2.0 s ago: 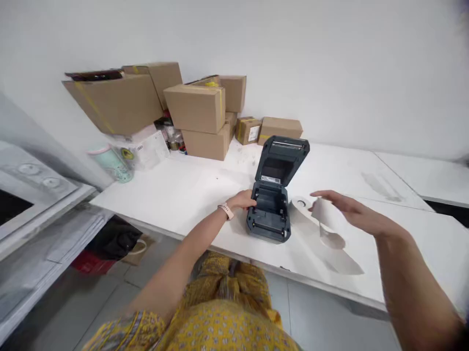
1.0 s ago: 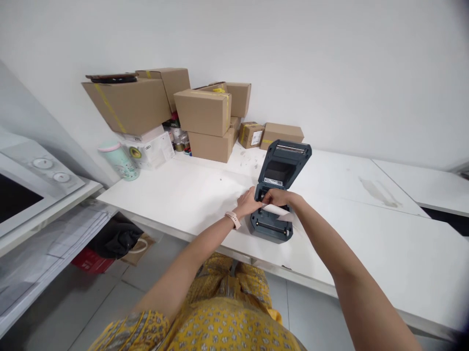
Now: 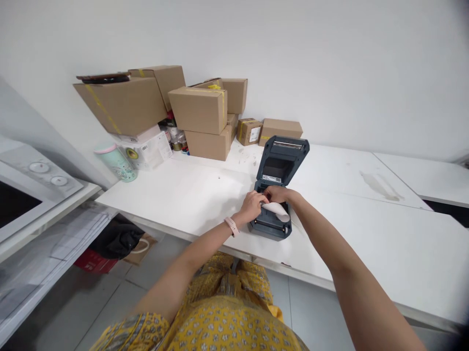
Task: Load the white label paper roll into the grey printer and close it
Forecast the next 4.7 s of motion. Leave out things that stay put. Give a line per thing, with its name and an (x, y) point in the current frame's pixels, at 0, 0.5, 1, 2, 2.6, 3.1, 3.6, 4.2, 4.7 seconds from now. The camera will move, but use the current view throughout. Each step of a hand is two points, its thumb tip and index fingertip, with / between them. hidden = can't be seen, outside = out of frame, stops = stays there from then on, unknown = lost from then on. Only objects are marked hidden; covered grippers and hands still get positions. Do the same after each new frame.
grey label printer's hinged lid: (282, 161) (282, 161) (282, 161) (282, 161) (282, 161) (282, 161) (282, 161) (280, 163) (274, 201)
left hand: (257, 204)/(267, 205) (265, 216)/(268, 214) (271, 227)/(269, 226) (271, 231)/(273, 225) (269, 230)/(280, 226) (265, 235)/(277, 221) (263, 234)/(277, 223) (268, 238)/(272, 237) (266, 244)/(268, 244)
right hand: (267, 206)/(266, 204) (269, 206)/(264, 204) (267, 209)/(264, 204) (267, 207)/(264, 205) (267, 205)/(262, 202) (263, 201)/(264, 204) (266, 194)/(267, 200) (306, 141)/(292, 146) (285, 229)/(277, 213)

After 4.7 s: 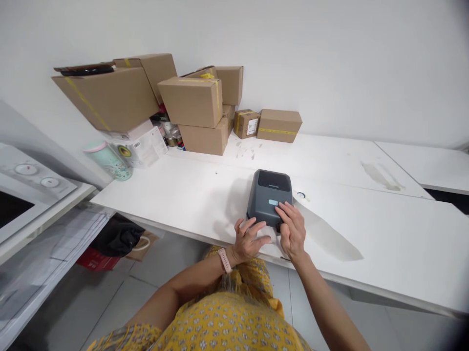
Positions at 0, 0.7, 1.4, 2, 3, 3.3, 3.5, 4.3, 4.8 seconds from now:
grey label printer's hinged lid: (273, 196) (272, 196) (272, 199) (272, 199) (282, 158) (281, 153) stops
small white label paper roll: (269, 206) (269, 206) (269, 206) (269, 206) (269, 206) (269, 206) (269, 206) (301, 193) (327, 202)
left hand: (265, 240)/(267, 240) (264, 228)/(269, 219) (272, 236)/(268, 242) (268, 235)/(261, 243) (255, 192)/(255, 179) (258, 196)/(254, 181) (258, 196)/(253, 183) (252, 195)/(253, 181) (252, 194)/(254, 184)
right hand: (283, 224)/(276, 209) (286, 230)/(276, 213) (293, 231)/(283, 215) (278, 214)/(271, 207) (304, 156)/(314, 141) (294, 147)/(311, 135) (281, 176)/(276, 173) (298, 198)/(292, 190) (326, 203)/(325, 197)

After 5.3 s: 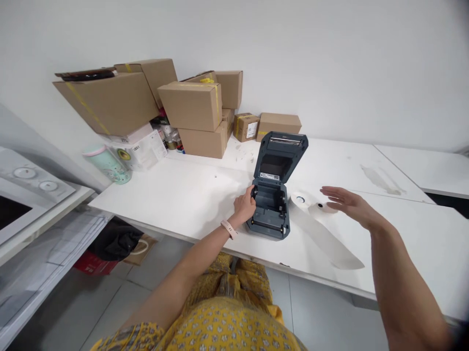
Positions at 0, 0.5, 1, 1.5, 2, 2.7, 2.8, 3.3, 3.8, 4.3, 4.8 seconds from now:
large white label paper roll: (299, 204) (297, 204) (301, 199) (266, 196) stops
right hand: (325, 205)/(320, 191) (301, 210)/(294, 195) (302, 201)/(297, 183) (267, 206)/(262, 194) (259, 199)/(258, 188) (262, 213)/(255, 215) (261, 218)/(254, 215) (256, 232)/(251, 213) (251, 229)/(248, 214) (253, 234)/(251, 216) (253, 233)/(251, 216)

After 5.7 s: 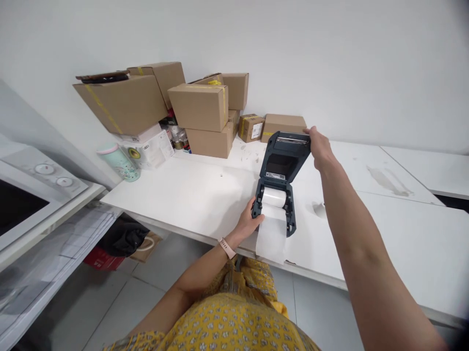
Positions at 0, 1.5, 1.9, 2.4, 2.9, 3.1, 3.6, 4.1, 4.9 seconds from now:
grey label printer's hinged lid: (286, 157) (277, 199) stops
left hand: (263, 216)/(257, 197) (270, 212)/(266, 213) (271, 212)/(268, 215) (273, 211)/(272, 209) (266, 238)/(266, 239) (274, 241)/(271, 244) (269, 239)/(264, 239) (261, 219)/(253, 203) (260, 219)/(254, 202)
right hand: (314, 126)/(306, 132) (287, 215)/(283, 210) (284, 213)/(278, 213) (285, 211)/(281, 209) (293, 217)/(295, 202) (302, 216)/(291, 203) (288, 216)/(277, 209) (282, 216)/(278, 209) (302, 226)/(300, 211)

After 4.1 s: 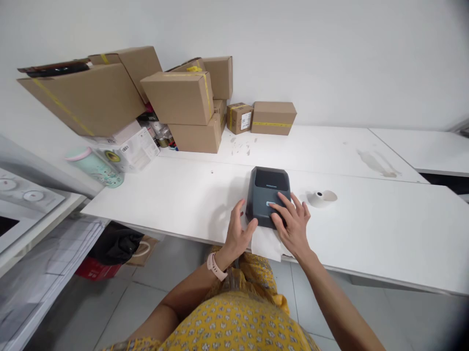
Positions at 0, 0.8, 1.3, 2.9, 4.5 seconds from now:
grey label printer's hinged lid: (270, 195) (271, 195) (270, 195) (277, 149) (278, 149)
large white label paper roll: hidden hidden hidden (267, 192) (299, 197)
right hand: (276, 214)/(271, 206) (297, 221)/(294, 205) (300, 222)/(294, 208) (305, 131)/(307, 122) (299, 203)/(296, 187)

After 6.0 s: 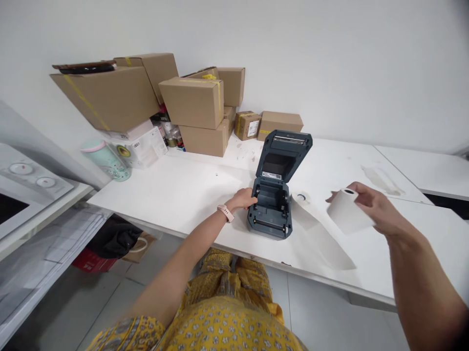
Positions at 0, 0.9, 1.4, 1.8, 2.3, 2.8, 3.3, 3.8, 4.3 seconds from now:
small white label paper roll: hidden (269, 202) (270, 205) (270, 209) (270, 213) stops
left hand: (254, 202)/(255, 203) (261, 201)/(255, 191) (261, 202)/(254, 189) (258, 201)/(254, 191) (258, 201)/(256, 192) (258, 200)/(254, 190) (257, 201)/(255, 193) (266, 207)/(257, 195) (263, 214)/(259, 194)

